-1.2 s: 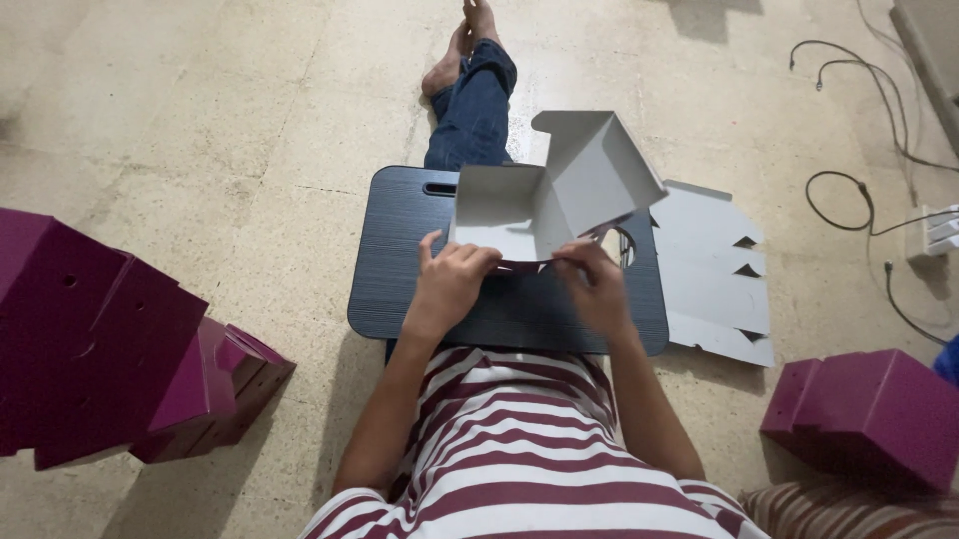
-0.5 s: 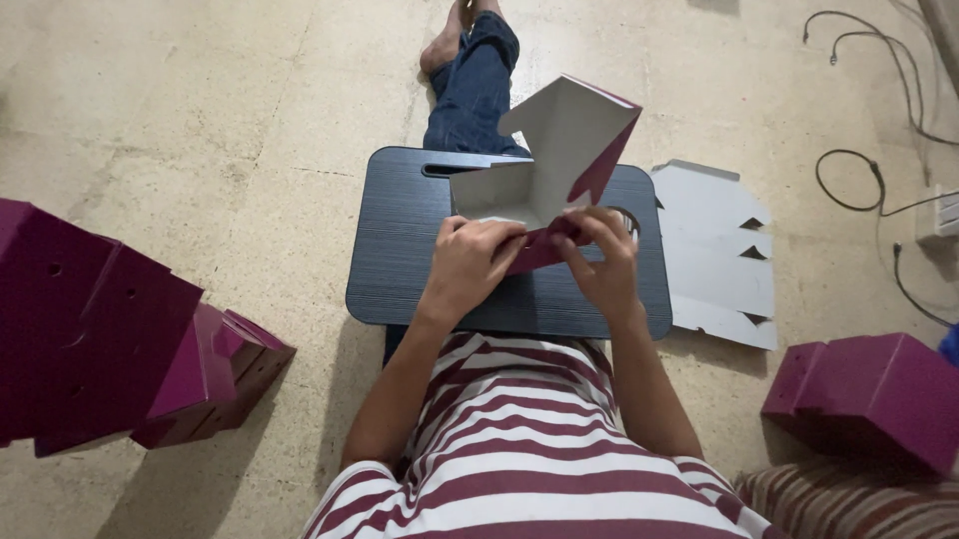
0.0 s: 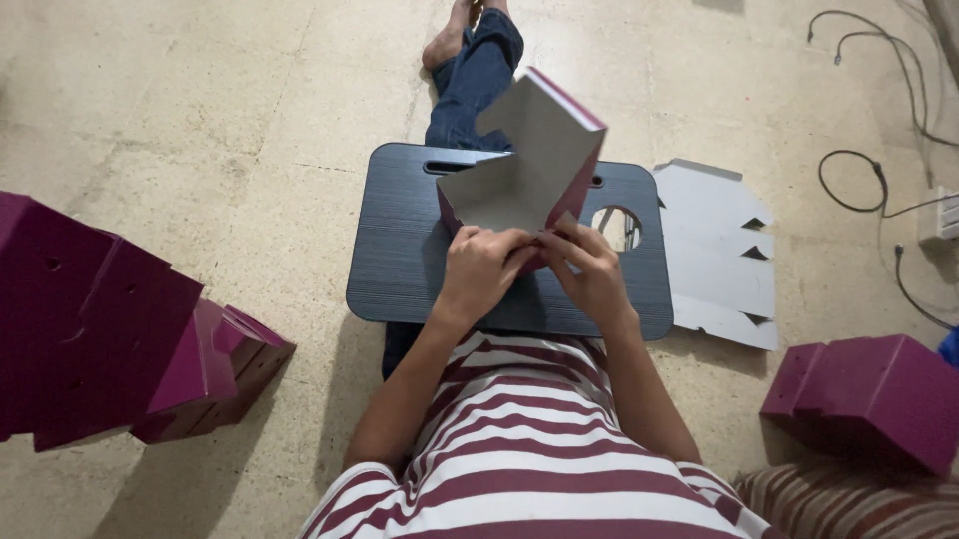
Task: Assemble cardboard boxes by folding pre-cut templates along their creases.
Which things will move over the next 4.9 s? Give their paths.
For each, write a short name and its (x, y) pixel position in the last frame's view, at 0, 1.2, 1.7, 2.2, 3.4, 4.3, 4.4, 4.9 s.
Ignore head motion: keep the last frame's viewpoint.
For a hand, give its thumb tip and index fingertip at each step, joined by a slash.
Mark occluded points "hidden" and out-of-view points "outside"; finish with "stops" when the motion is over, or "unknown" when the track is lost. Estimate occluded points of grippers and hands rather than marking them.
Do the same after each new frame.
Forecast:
magenta cardboard box with white interior: (521, 192) (522, 242) (520, 241) (526, 234) (520, 234) (519, 237) stops
left hand: (533, 251)/(532, 242) (463, 210)/(438, 210) (463, 209)/(434, 209) (456, 210)/(438, 193) (460, 207)/(463, 191) (460, 210)/(462, 193) (462, 213)/(460, 193) (467, 251)/(470, 214)
right hand: (546, 250)/(542, 235) (584, 239)/(588, 220) (577, 256)/(591, 214) (598, 220)/(598, 193) (575, 230)/(585, 198) (575, 234)/(586, 198) (573, 237)/(585, 199) (577, 267)/(577, 228)

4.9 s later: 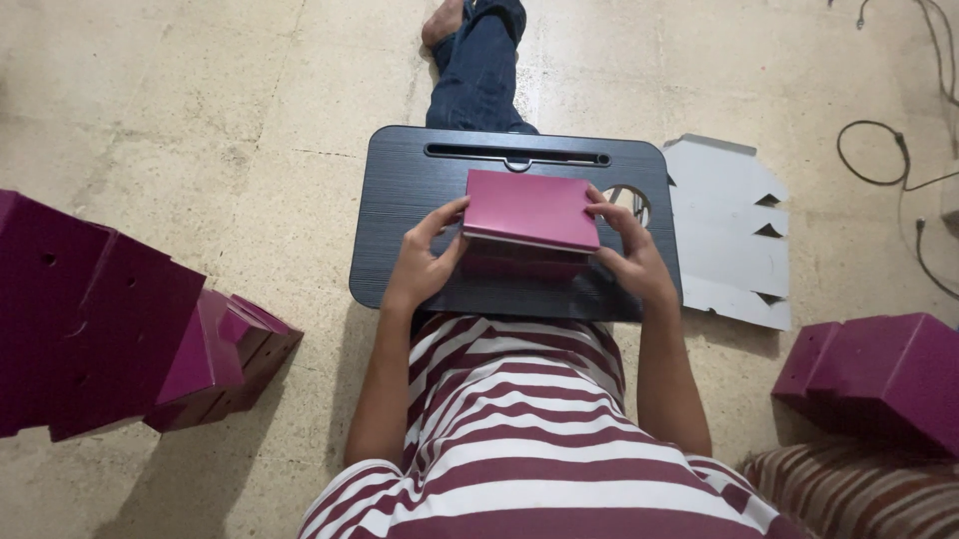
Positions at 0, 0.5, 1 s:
left hand: (470, 235)/(471, 197) (472, 257)/(470, 218) (476, 255)/(473, 221)

